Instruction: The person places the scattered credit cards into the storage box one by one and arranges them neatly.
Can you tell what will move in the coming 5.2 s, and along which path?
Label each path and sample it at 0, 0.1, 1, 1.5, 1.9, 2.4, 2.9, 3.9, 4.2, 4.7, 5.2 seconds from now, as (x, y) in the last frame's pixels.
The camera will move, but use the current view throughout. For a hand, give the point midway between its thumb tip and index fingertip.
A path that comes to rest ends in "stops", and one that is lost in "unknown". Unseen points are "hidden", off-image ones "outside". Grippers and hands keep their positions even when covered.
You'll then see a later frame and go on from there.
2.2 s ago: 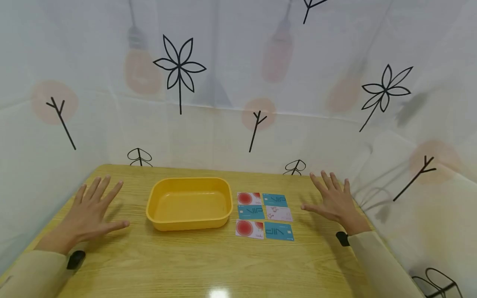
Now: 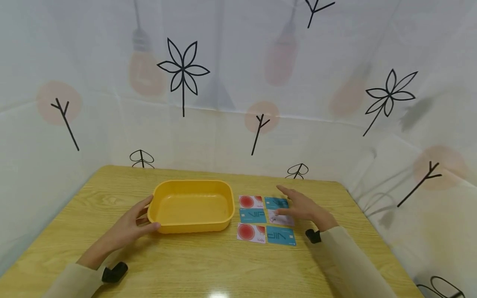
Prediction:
blue VIP card: (277, 203) (277, 203) (277, 204) (276, 203) (277, 203) (278, 203) (278, 203) (277, 202) (278, 201) (276, 198) (265, 196)
right hand: (283, 200) (282, 200) (285, 205) (286, 205) (287, 205) (287, 204) (286, 204) (283, 203) (282, 203) (281, 200) (271, 196)

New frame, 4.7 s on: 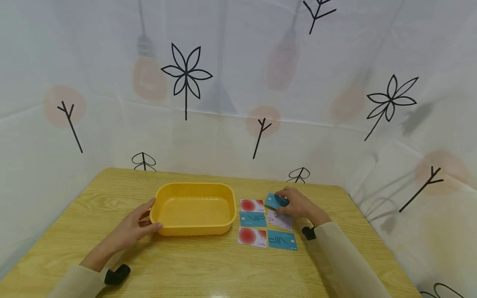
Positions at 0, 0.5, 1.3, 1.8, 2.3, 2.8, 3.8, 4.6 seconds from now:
blue VIP card: (277, 202) (266, 199) (246, 187) (226, 186) (206, 187) (190, 192) (186, 208) (184, 208)
right hand: (282, 203) (272, 200) (251, 189) (230, 188) (211, 189) (195, 193) (187, 202) (188, 211)

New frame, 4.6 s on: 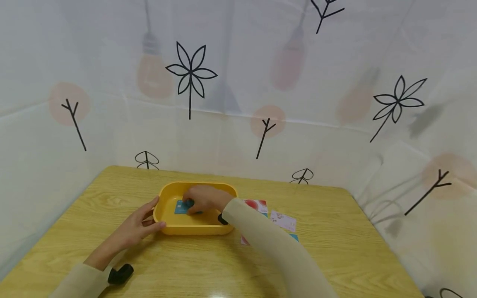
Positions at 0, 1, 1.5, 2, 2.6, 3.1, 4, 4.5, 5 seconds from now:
right hand: (191, 210) (185, 208) (195, 197) (209, 192) (235, 195) (256, 200) (262, 207) stops

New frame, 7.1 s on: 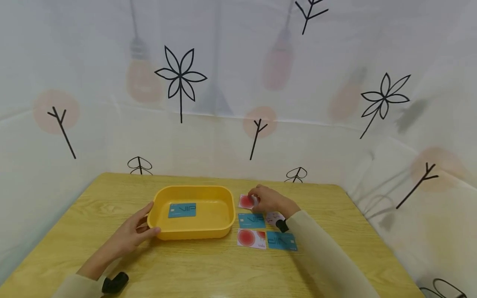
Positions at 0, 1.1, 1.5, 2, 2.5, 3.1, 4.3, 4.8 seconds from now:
white card with red circle: (250, 202) (250, 198) (251, 189) (241, 187) (226, 192) (216, 198) (210, 205) (210, 207)
right hand: (256, 205) (256, 202) (257, 191) (247, 189) (233, 195) (223, 200) (216, 207) (215, 208)

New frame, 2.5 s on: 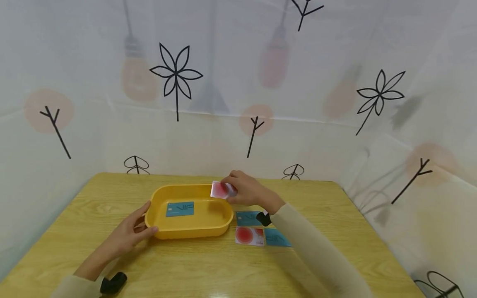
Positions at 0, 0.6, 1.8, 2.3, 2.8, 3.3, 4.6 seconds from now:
white card with red circle: (223, 190) (214, 196) (208, 204) (207, 205) (208, 207) stops
right hand: (230, 193) (220, 198) (214, 206) (213, 206) (214, 208) (214, 209) (235, 200)

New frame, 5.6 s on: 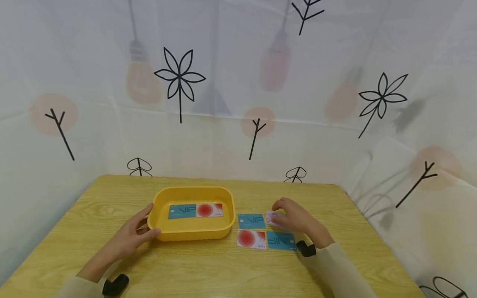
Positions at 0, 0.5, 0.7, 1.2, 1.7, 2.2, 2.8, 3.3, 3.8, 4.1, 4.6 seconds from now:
pale pink floral card: (274, 219) (277, 219) (277, 219) (278, 220) (278, 218) (278, 215) (277, 210) (272, 206) (258, 201) (248, 198) (231, 196)
right hand: (279, 215) (284, 223) (285, 224) (288, 222) (287, 221) (288, 215) (289, 208) (285, 202) (271, 198) (261, 196) (244, 194)

